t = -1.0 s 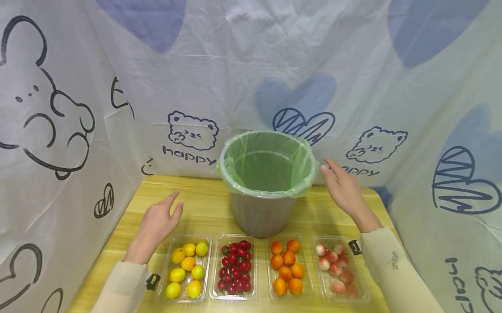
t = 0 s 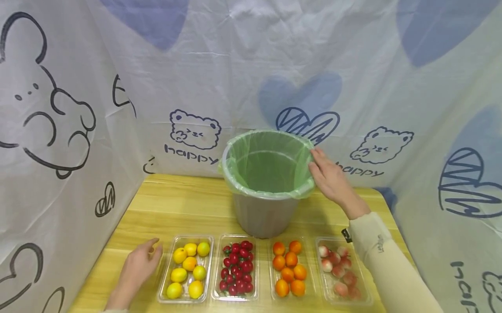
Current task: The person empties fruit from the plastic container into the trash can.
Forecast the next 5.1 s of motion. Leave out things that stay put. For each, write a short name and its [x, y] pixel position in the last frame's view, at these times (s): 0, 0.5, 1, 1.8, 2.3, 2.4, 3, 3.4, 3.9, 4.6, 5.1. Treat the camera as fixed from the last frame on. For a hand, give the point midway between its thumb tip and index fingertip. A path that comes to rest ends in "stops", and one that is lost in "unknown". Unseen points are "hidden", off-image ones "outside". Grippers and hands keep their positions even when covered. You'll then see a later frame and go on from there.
clear plastic container: [187, 269] [187, 269] [187, 269] [187, 268] [186, 266] [185, 263] [180, 227] [180, 202] [184, 171] [194, 146] [203, 134]
bunch of yellow lemons: [189, 270] [189, 270] [189, 270] [189, 269] [188, 266] [186, 262] [181, 227] [181, 203] [185, 173] [195, 148] [203, 137]
left hand: [163, 238] [166, 245] [170, 248] [175, 253] [174, 255] [173, 252] [164, 220] [165, 196] [167, 167] [176, 144] [185, 133]

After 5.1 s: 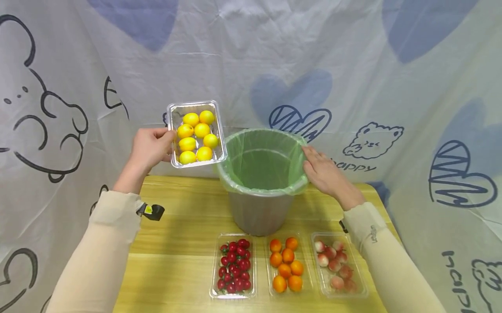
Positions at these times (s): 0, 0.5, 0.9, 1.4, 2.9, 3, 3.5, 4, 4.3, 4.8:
clear plastic container: [197, 134] [217, 129] [233, 131] [241, 131] [250, 131] stops
bunch of yellow lemons: [197, 136] [217, 132] [233, 134] [241, 133] [248, 132] [248, 137] [249, 149] [251, 147] [253, 149] [253, 152]
left hand: [179, 133] [199, 127] [214, 129] [222, 126] [229, 129] stops

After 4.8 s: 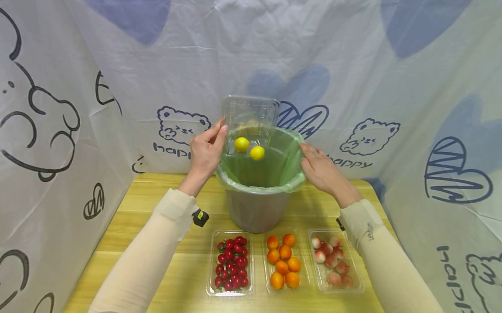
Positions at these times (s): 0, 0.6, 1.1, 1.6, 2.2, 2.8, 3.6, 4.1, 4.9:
clear plastic container: [250, 126] [247, 124] [237, 117] [223, 118] [197, 127] [176, 151] [174, 214] [173, 237] [172, 256]
left hand: [226, 124] [225, 124] [215, 120] [201, 121] [179, 127] [158, 149] [157, 206] [158, 228] [159, 243]

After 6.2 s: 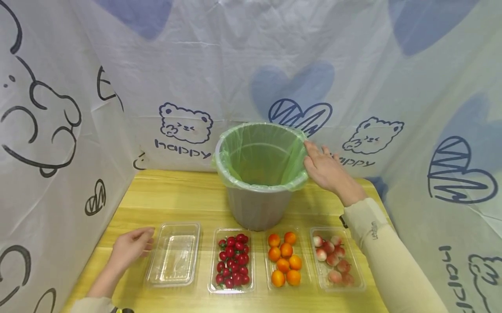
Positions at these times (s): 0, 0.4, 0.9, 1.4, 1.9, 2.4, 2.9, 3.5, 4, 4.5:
clear plastic container: [232, 261] [232, 261] [232, 261] [232, 261] [232, 261] [232, 261] [232, 261] [233, 260] [228, 260] [218, 250]
bunch of red cherry tomatoes: [233, 261] [233, 261] [233, 261] [233, 261] [233, 261] [233, 261] [233, 261] [233, 260] [228, 260] [218, 250]
left hand: [157, 225] [172, 224] [189, 226] [203, 229] [209, 232] [212, 238] [214, 240] [216, 243] [212, 243] [199, 234]

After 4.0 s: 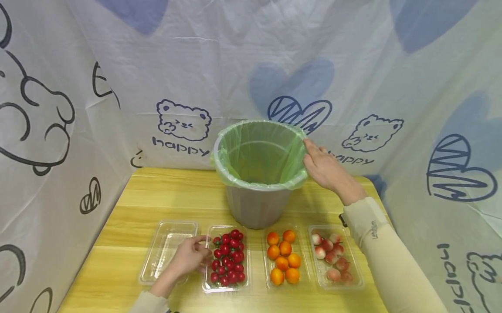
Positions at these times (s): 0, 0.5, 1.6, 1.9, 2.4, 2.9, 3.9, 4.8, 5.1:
clear plastic container: [227, 258] [217, 248] [185, 199] [180, 181] [181, 157] [187, 138] [226, 123] [247, 127] [251, 127]
bunch of red cherry tomatoes: [227, 258] [218, 248] [187, 199] [183, 180] [183, 157] [191, 142] [229, 129] [249, 134] [251, 133]
left hand: [211, 241] [198, 233] [165, 187] [160, 172] [158, 148] [164, 130] [204, 118] [227, 120] [229, 120]

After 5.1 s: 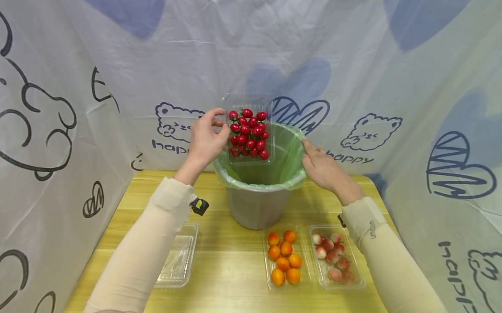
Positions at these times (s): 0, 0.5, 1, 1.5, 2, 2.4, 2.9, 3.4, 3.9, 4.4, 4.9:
bunch of red cherry tomatoes: [249, 134] [249, 133] [248, 135] [247, 135] [248, 134] [247, 134] [248, 137] [248, 146] [248, 141] [249, 144] [237, 160]

